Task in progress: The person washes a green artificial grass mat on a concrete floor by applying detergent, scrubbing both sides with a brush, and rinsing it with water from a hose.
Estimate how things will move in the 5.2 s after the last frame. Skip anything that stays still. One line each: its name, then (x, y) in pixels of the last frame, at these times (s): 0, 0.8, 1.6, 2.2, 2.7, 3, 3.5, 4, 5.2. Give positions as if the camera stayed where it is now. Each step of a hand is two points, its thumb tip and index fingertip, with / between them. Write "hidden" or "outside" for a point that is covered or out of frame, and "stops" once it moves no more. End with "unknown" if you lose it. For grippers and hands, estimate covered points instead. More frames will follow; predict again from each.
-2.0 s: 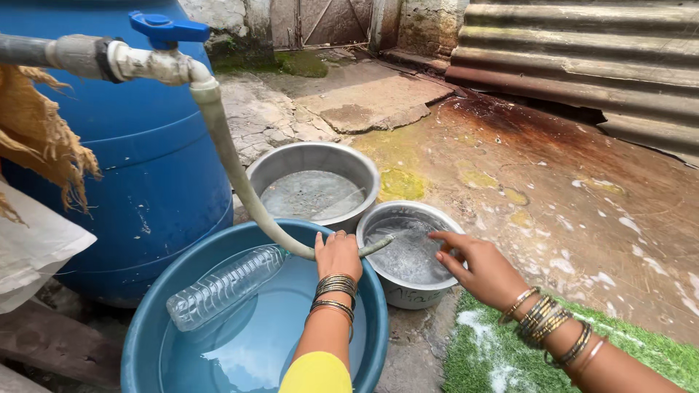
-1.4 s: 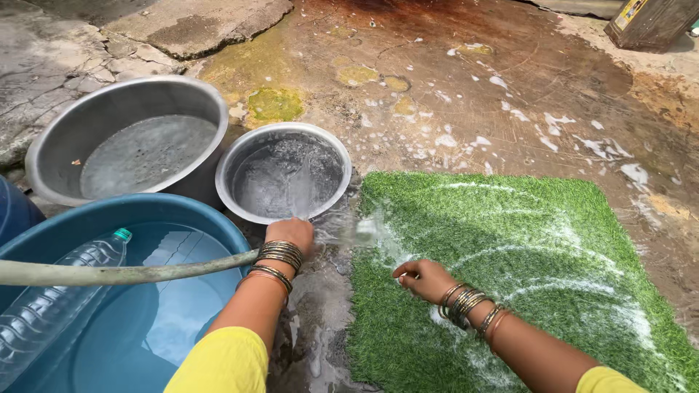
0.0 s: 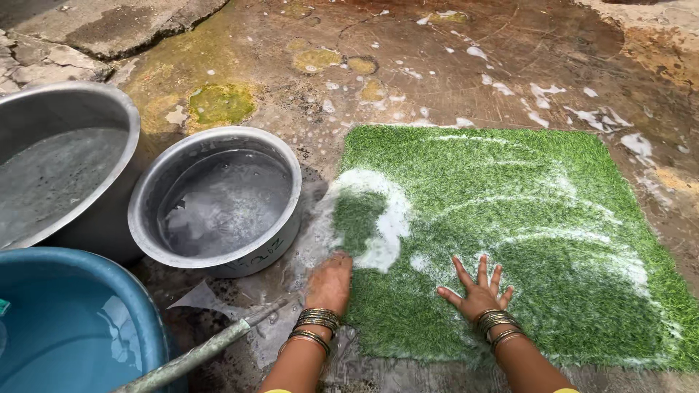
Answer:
pale green water hose: (191, 359) outside outside outside outside outside outside outside outside
green artificial grass mat: (508, 240) (521, 266) stops
left hand: (337, 277)/(345, 260) (266, 320)/(254, 312) (310, 338)/(290, 335) (292, 354)/(279, 349) (315, 354)/(293, 345) (322, 352)/(297, 346) (306, 361)/(284, 360) (293, 340)/(278, 336) (298, 371)/(281, 362)
right hand: (438, 291)/(455, 260) (366, 265)/(372, 277) (533, 333)/(530, 313) (544, 316)/(537, 295) (593, 331)/(584, 277) (580, 337)/(575, 285) (587, 296)/(583, 261) (618, 312)/(614, 278) (612, 314)/(599, 281)

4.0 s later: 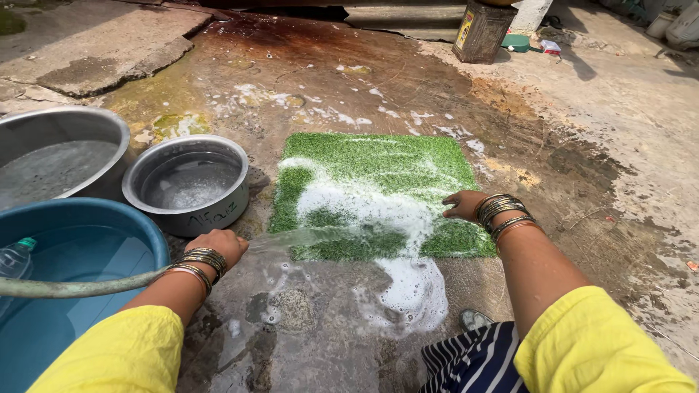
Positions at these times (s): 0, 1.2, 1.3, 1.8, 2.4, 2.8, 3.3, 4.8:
pale green water hose: (82, 289) (29, 300) (27, 297) (16, 316) (23, 316) (23, 302) (31, 299) (34, 309)
left hand: (241, 238)/(231, 247) (247, 271)/(235, 275) (248, 274)/(235, 279) (235, 263)/(227, 268) (230, 231)/(222, 238) (236, 237)/(227, 245) (230, 222)/(222, 229) (217, 205)/(209, 216)
right hand: (443, 216)/(444, 203) (437, 215)/(433, 203) (436, 214)/(432, 202) (427, 216)/(424, 204) (411, 218)/(408, 196) (383, 205)/(381, 183) (390, 211)/(391, 187) (398, 209)/(400, 184)

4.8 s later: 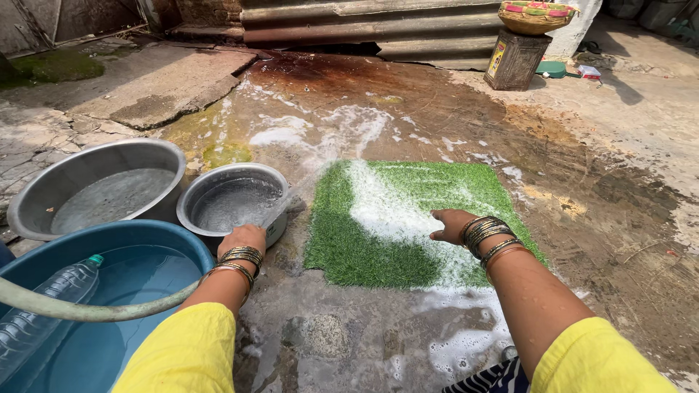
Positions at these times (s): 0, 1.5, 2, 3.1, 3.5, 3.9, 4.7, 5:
pale green water hose: (100, 313) (108, 297) (109, 295) (103, 296) (107, 299) (106, 303) stops
left hand: (259, 227)/(251, 237) (276, 235)/(266, 244) (274, 224)/(265, 232) (268, 229)/(261, 237) (264, 224)/(256, 232) (260, 224)/(253, 233) (275, 252)/(265, 259) (281, 268)/(269, 274)

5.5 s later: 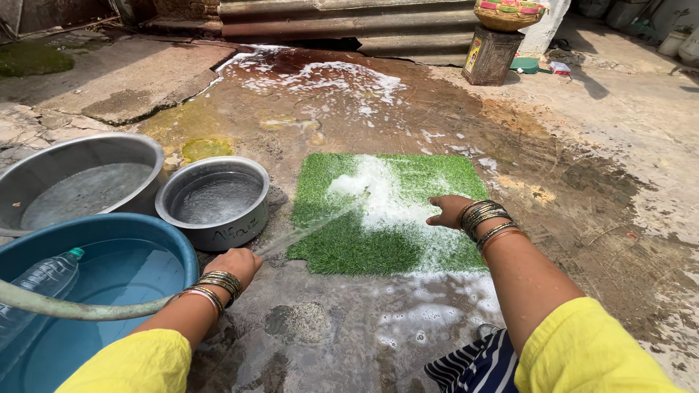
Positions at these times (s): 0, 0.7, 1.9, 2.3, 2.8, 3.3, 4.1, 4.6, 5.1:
pale green water hose: (87, 312) (103, 316) (110, 309) (110, 310) (109, 311) (111, 310) (114, 305) (112, 300) (108, 310)
left hand: (257, 256)/(248, 267) (258, 277)/(246, 289) (256, 267)/(246, 279) (256, 262)/(248, 276) (250, 266)/(247, 275) (255, 256)/(248, 271) (252, 247)/(251, 259) (255, 232)/(250, 246) (250, 243)/(250, 255)

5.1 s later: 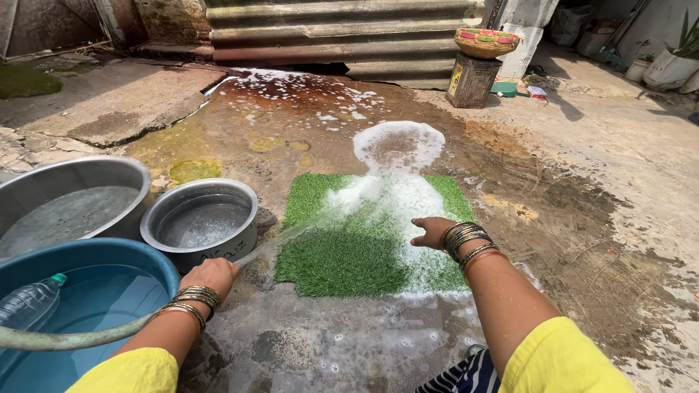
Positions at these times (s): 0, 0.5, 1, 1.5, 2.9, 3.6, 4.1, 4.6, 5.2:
pale green water hose: (74, 342) (72, 343) (67, 348) (63, 346) (56, 351) (55, 347) (57, 342) stops
left hand: (230, 266)/(230, 278) (228, 267)/(226, 277) (224, 266)/(222, 271) (223, 257)/(216, 269) (222, 258)/(215, 269) (223, 264)/(222, 274) (226, 262)/(226, 271) (224, 267)/(224, 277) (220, 282)/(223, 287)

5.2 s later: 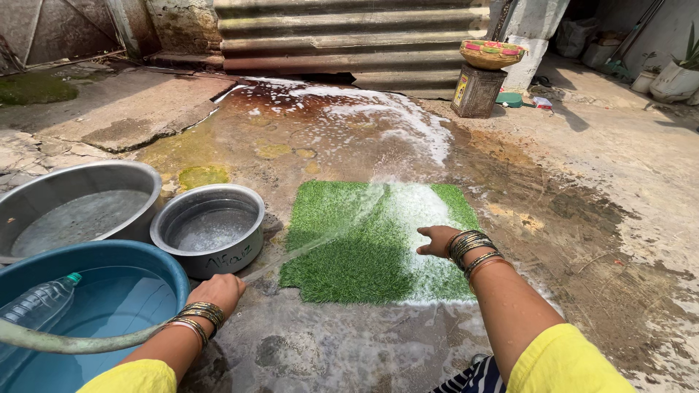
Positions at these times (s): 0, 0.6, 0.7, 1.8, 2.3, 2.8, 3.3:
left hand: (231, 288)/(234, 293) (236, 286)/(234, 296) (237, 283)/(232, 293) (238, 278)/(230, 286) (240, 275)/(234, 282) (240, 266)/(232, 274) (230, 272)/(231, 276)

